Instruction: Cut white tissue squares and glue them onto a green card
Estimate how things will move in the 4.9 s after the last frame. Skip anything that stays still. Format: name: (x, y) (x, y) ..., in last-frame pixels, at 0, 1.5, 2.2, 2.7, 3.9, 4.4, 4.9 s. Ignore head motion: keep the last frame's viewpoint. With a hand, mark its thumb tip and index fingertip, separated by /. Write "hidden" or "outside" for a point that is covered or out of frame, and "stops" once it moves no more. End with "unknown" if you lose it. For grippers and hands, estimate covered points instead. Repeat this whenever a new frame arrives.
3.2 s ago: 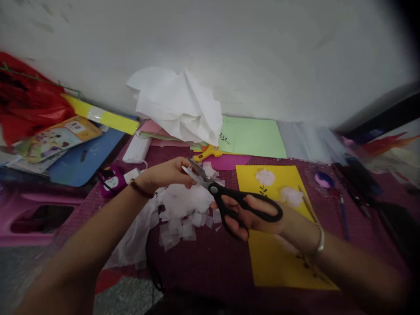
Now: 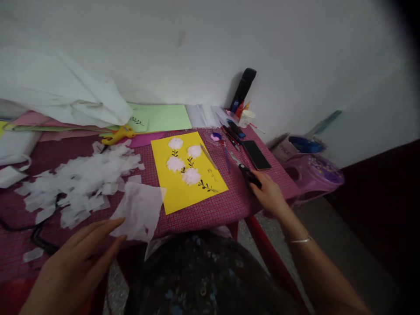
black-handled scissors: (245, 171) (251, 181) (251, 181) (251, 181) (251, 180) hidden hidden
white tissue sheet: (139, 211) (133, 213) (78, 237) (94, 216) (146, 219) (148, 229) (150, 229)
left hand: (122, 241)/(128, 217) (128, 208)/(132, 200) (11, 284)/(19, 259) (45, 243)/(53, 238) (154, 244)/(153, 257) (154, 241)/(159, 229) (158, 239)/(159, 235)
right hand: (253, 183)/(250, 170) (159, 184)/(151, 176) (92, 214)/(49, 176) (111, 189)/(110, 188) (256, 186)/(253, 174) unknown

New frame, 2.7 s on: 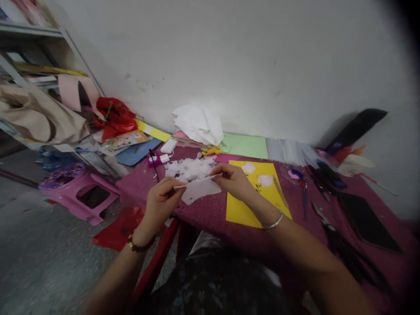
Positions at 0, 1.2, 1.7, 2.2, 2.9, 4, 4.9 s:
black-handled scissors: (336, 240) (339, 243) hidden hidden (247, 247) (238, 237) (233, 229)
white tissue sheet: (199, 188) (210, 210) (210, 218) (211, 218) (212, 223) (215, 233) (214, 236)
left hand: (185, 188)/(187, 188) (212, 232)/(208, 241) (214, 228)/(218, 224) (216, 230)/(217, 228) (218, 231)/(216, 220) (216, 235)/(221, 234) (216, 234)/(219, 230)
right hand: (213, 178)/(211, 177) (348, 258)/(346, 239) unknown

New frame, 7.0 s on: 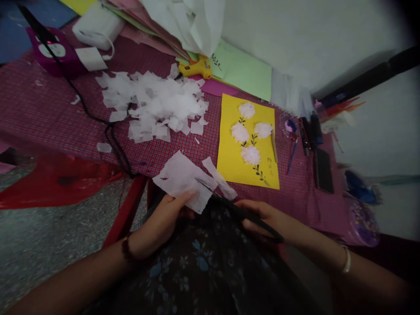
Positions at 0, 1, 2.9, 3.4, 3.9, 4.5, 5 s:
black-handled scissors: (233, 208) (228, 205) (257, 225) (238, 214) (232, 210) (227, 206) (222, 203)
white tissue sheet: (185, 181) (190, 188) (179, 180) (184, 180) (185, 182) (187, 185) (186, 189)
left hand: (198, 191)/(198, 196) (200, 197)/(197, 214) (199, 198)/(196, 201) (208, 195)/(208, 204) (209, 199)/(207, 208) (197, 192)/(197, 202) (188, 187)/(193, 196)
right hand: (239, 223)/(228, 216) (232, 218)/(221, 213) (272, 249)/(248, 228) (244, 233)/(225, 213) (239, 227)/(226, 216) (236, 221)/(221, 209) (230, 218)/(217, 206)

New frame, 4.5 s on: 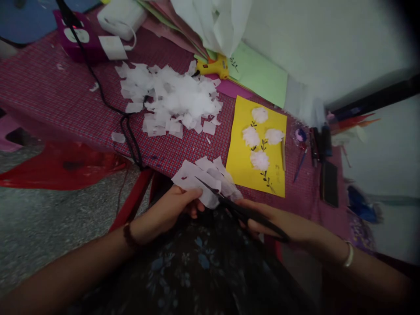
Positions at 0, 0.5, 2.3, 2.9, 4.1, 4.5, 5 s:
black-handled scissors: (235, 208) (230, 205) (245, 163) (233, 128) (234, 116) (235, 113) (232, 119)
white tissue sheet: (196, 183) (195, 187) (181, 151) (181, 124) (186, 102) (185, 101) (185, 95)
left hand: (205, 191)/(204, 201) (198, 185)/(201, 194) (191, 148)/(190, 144) (192, 121)/(192, 122) (194, 101)/(191, 107) (190, 103)/(185, 109) (196, 94)/(185, 101)
right hand: (245, 224)/(227, 210) (238, 221)/(223, 207) (258, 179)/(232, 165) (242, 133)/(218, 138) (250, 118)/(222, 133) (242, 115)/(227, 131) (239, 126)/(220, 133)

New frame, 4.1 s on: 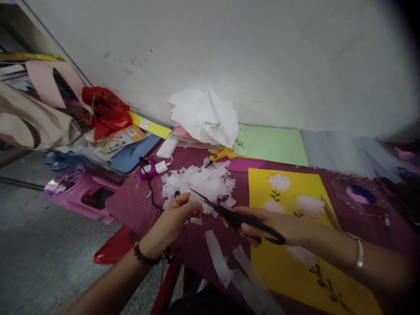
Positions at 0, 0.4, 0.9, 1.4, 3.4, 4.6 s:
black-handled scissors: (232, 217) (232, 213) (232, 218) (233, 212) (237, 240) (229, 224)
white tissue strip: (218, 258) (218, 258) (218, 258) (218, 258) (189, 228) (194, 210)
left hand: (201, 204)/(200, 208) (198, 207)/(196, 210) (201, 201)/(195, 206) (194, 198)/(194, 191) (199, 230)/(202, 227) (198, 203)/(198, 212)
right hand: (237, 231)/(230, 228) (232, 224)/(233, 226) (233, 235)/(228, 228) (239, 226)/(237, 229) (237, 260)/(223, 237) (231, 242)/(221, 228)

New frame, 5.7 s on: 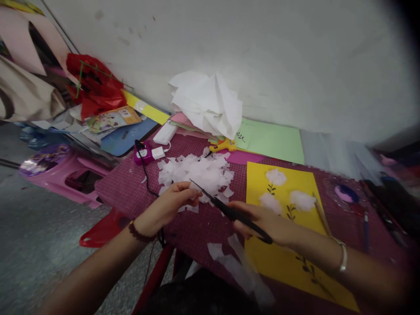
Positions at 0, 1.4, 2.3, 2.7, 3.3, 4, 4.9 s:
black-handled scissors: (228, 211) (264, 224) (252, 234) (236, 222) (237, 213) (232, 213) (234, 216)
white tissue strip: (229, 264) (229, 264) (196, 202) (193, 206) (188, 203) (193, 201) (194, 197)
left hand: (201, 193)/(199, 198) (222, 246)/(216, 250) (200, 196)/(192, 200) (198, 198)/(190, 201) (194, 196)/(187, 198) (200, 194)/(194, 196) (200, 193)/(192, 194)
right hand: (228, 226)/(219, 214) (278, 244)/(267, 246) (264, 262)/(237, 232) (238, 240)/(223, 223) (241, 230)/(230, 225) (238, 229)/(228, 225) (234, 233)/(224, 221)

